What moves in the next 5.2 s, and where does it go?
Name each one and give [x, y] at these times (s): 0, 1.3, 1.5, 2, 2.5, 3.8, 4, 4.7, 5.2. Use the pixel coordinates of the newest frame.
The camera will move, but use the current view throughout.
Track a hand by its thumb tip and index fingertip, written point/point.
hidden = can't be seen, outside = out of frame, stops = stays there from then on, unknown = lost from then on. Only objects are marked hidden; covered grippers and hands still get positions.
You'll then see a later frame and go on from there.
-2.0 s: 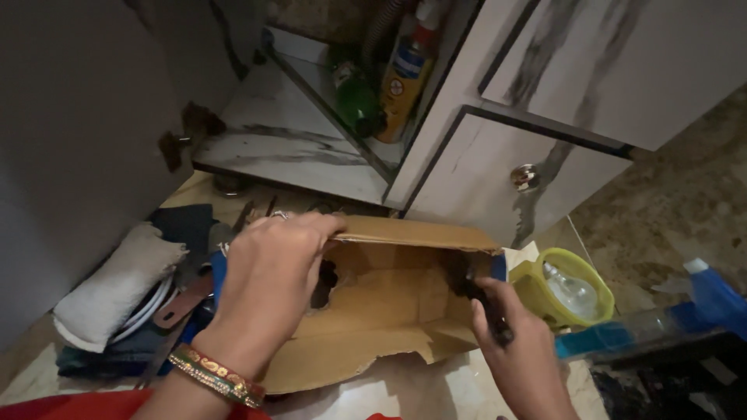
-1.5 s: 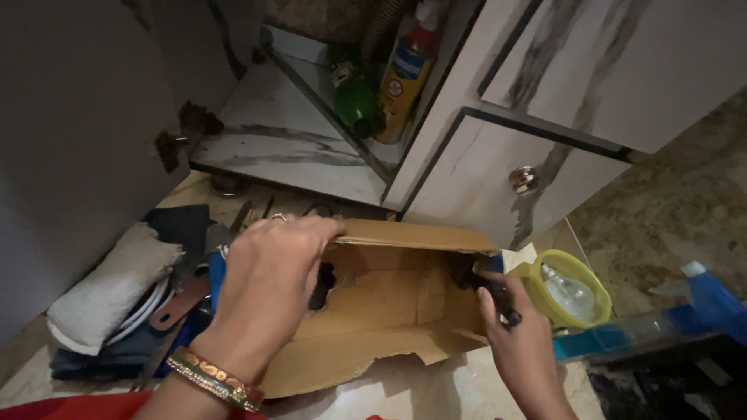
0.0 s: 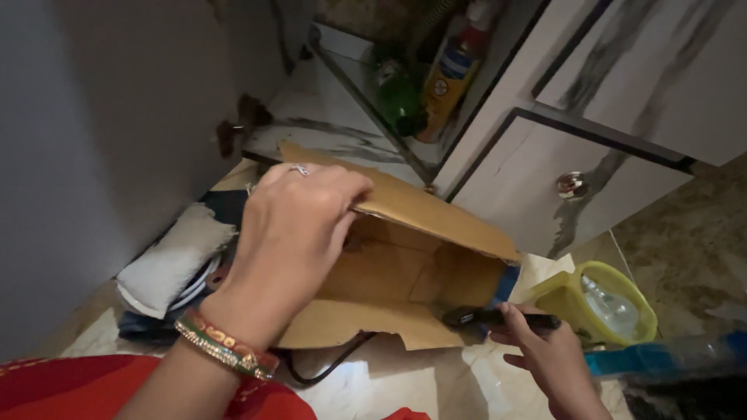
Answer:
blue and white cardboard box: [379, 257] [381, 246] [376, 242] [371, 247] [369, 249] [369, 244] stops
black-handled brush: [500, 318] [512, 311] [509, 309] [475, 309] [479, 305] [483, 293] [476, 297] [491, 299] [490, 297]
left hand: [354, 208]/[364, 186] [347, 218]/[311, 140] [359, 235]/[323, 145] [360, 236]/[325, 149] [363, 249]/[332, 156] [364, 261]/[336, 161] [364, 259]/[338, 164] stops
right hand: [508, 306]/[500, 313] [527, 298]/[511, 303] [518, 298]/[507, 300] [478, 303]/[473, 297] [485, 298]/[478, 295] [480, 299]/[486, 289] [474, 304]/[479, 296] [504, 290]/[493, 295] [503, 290]/[490, 296]

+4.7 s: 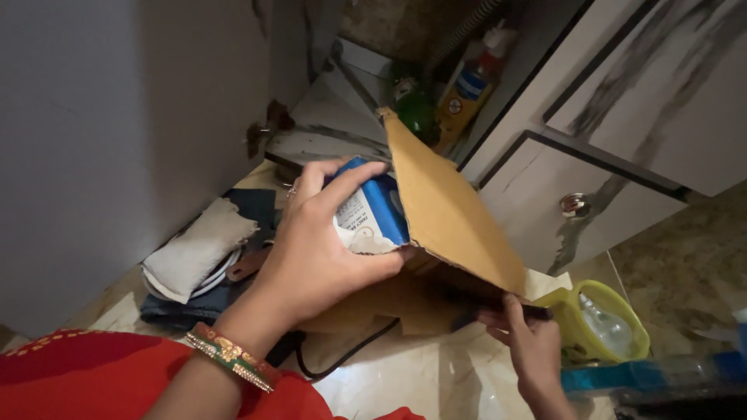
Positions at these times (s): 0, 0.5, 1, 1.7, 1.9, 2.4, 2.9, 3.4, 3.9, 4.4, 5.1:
black-handled brush: [496, 307] [495, 305] [491, 306] [477, 306] [458, 298] [473, 301] [502, 306] [492, 328] [510, 309] [469, 314] [475, 294]
left hand: [398, 259]/[380, 171] [397, 260]/[380, 170] [396, 263]/[380, 171] [393, 265]/[379, 173] [395, 265]/[379, 172] [394, 268]/[381, 173] [393, 265]/[378, 172] [394, 269]/[382, 173] [395, 266]/[383, 172] [399, 263]/[378, 172] [371, 231]/[347, 159]
right hand: [510, 298]/[497, 303] [508, 298]/[494, 304] [506, 302]/[493, 303] [476, 303]/[472, 301] [460, 307]/[464, 303] [470, 307]/[474, 295] [506, 305]/[504, 305] [499, 319]/[504, 330] [510, 310]/[510, 302] [465, 319]/[465, 305] [474, 299]/[475, 287]

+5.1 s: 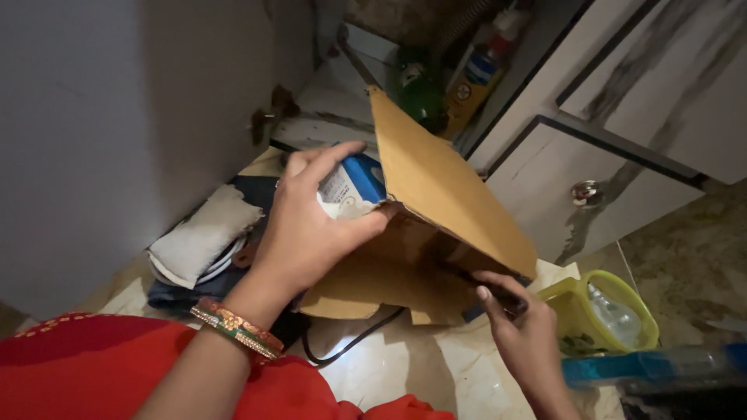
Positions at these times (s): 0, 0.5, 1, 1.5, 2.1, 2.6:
blue and white cardboard box: [406, 228] [382, 211] [413, 286] [534, 383] [532, 367] [423, 286]
black-handled brush: [481, 286] [488, 291] [483, 320] hidden hidden [584, 332]
left hand: [378, 220]/[355, 148] [375, 230]/[362, 131] [445, 364]/[463, 252] outside/[536, 338] [485, 418]/[518, 321] [324, 199]/[314, 181]
right hand: [480, 292]/[481, 280] [489, 295]/[491, 282] [519, 331]/[500, 329] [525, 346]/[504, 339] [555, 341]/[530, 326] [590, 324]/[570, 299]

